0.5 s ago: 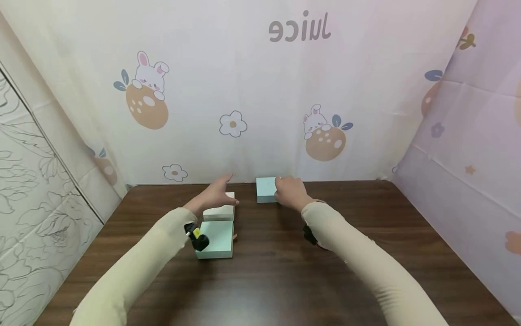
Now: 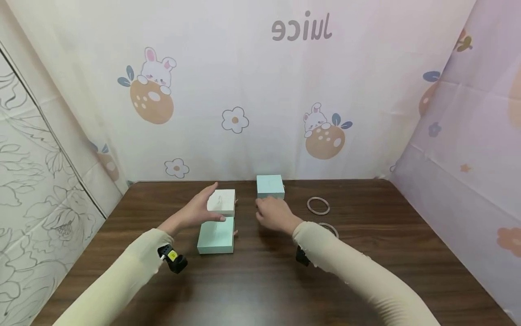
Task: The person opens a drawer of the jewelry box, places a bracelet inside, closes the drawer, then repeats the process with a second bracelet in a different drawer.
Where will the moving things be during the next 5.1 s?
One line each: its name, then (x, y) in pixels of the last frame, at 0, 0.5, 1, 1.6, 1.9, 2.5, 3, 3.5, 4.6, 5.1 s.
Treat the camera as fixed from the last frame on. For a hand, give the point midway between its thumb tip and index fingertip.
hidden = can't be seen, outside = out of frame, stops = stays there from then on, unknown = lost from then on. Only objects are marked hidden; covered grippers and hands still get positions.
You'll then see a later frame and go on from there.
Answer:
mint green jewelry box: (217, 235) (217, 235) (214, 235) (215, 236) (221, 236) (241, 239) (253, 247) (259, 248) (259, 258) (260, 258)
left hand: (228, 201) (213, 230) (213, 234) (216, 234) (221, 234) (240, 237) (252, 245) (258, 250) (260, 253) (260, 254)
right hand: (266, 212) (247, 237) (243, 237) (245, 237) (251, 237) (271, 238) (284, 248) (289, 252) (289, 257) (290, 257)

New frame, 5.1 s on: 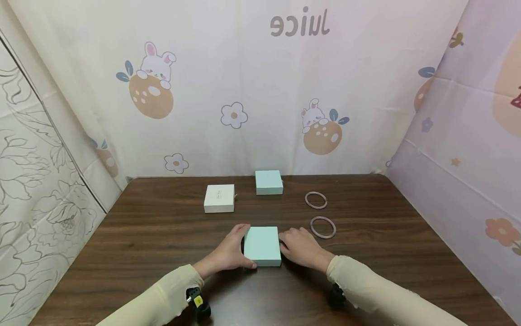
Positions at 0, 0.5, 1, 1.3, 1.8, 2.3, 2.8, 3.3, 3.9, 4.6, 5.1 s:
right hand: (290, 248) (290, 248) (294, 247) (295, 247) (299, 246) (305, 246) (306, 246) (308, 247) (309, 247) (313, 246) (316, 247)

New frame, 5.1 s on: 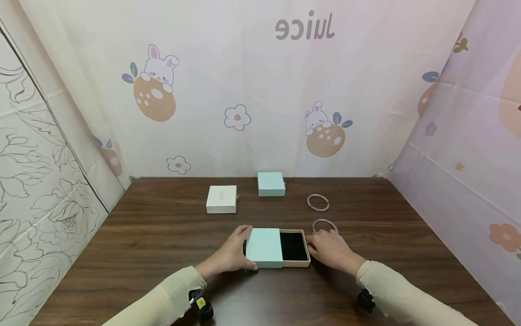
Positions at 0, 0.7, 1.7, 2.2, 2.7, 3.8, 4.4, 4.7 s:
right hand: (319, 250) (321, 249) (324, 246) (343, 231) stops

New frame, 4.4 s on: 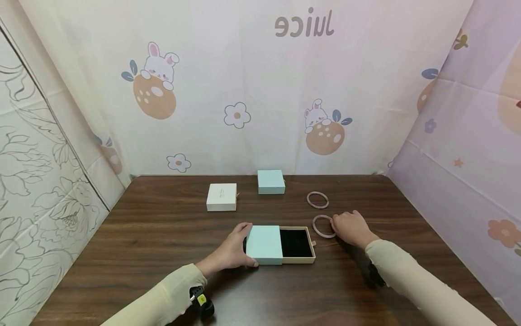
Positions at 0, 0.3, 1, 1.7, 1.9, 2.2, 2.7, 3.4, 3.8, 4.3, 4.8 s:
pale pink bangle bracelet: (325, 226) (323, 228) (317, 233) (307, 237) (302, 238) (298, 239) (296, 240) stops
right hand: (345, 226) (344, 227) (338, 233) (328, 235) (324, 236) (319, 236) (317, 237) (315, 238) stops

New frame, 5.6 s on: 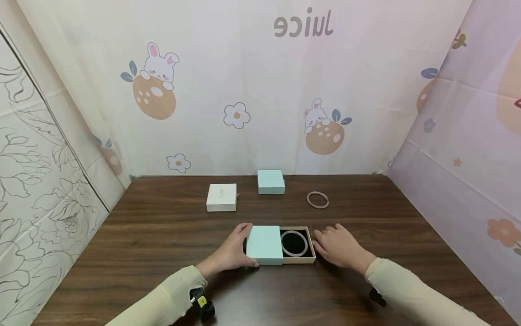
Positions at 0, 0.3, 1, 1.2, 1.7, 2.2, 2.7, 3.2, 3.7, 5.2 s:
right hand: (325, 244) (323, 246) (316, 248) (316, 248) (315, 248) (314, 248) (307, 248) (302, 247) (300, 247) (296, 247)

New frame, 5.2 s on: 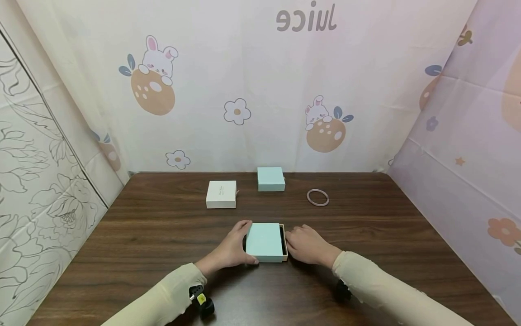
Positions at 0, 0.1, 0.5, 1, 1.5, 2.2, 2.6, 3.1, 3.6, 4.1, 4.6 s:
mint green jewelry box: (265, 243) (265, 243) (264, 242) (265, 243) (265, 242) (264, 243) (263, 243) (267, 236) (271, 225) (278, 203) (291, 183)
right hand: (296, 245) (295, 245) (295, 245) (291, 244) (291, 244) (291, 247) (290, 247) (292, 241) (296, 227) (300, 204) (312, 183)

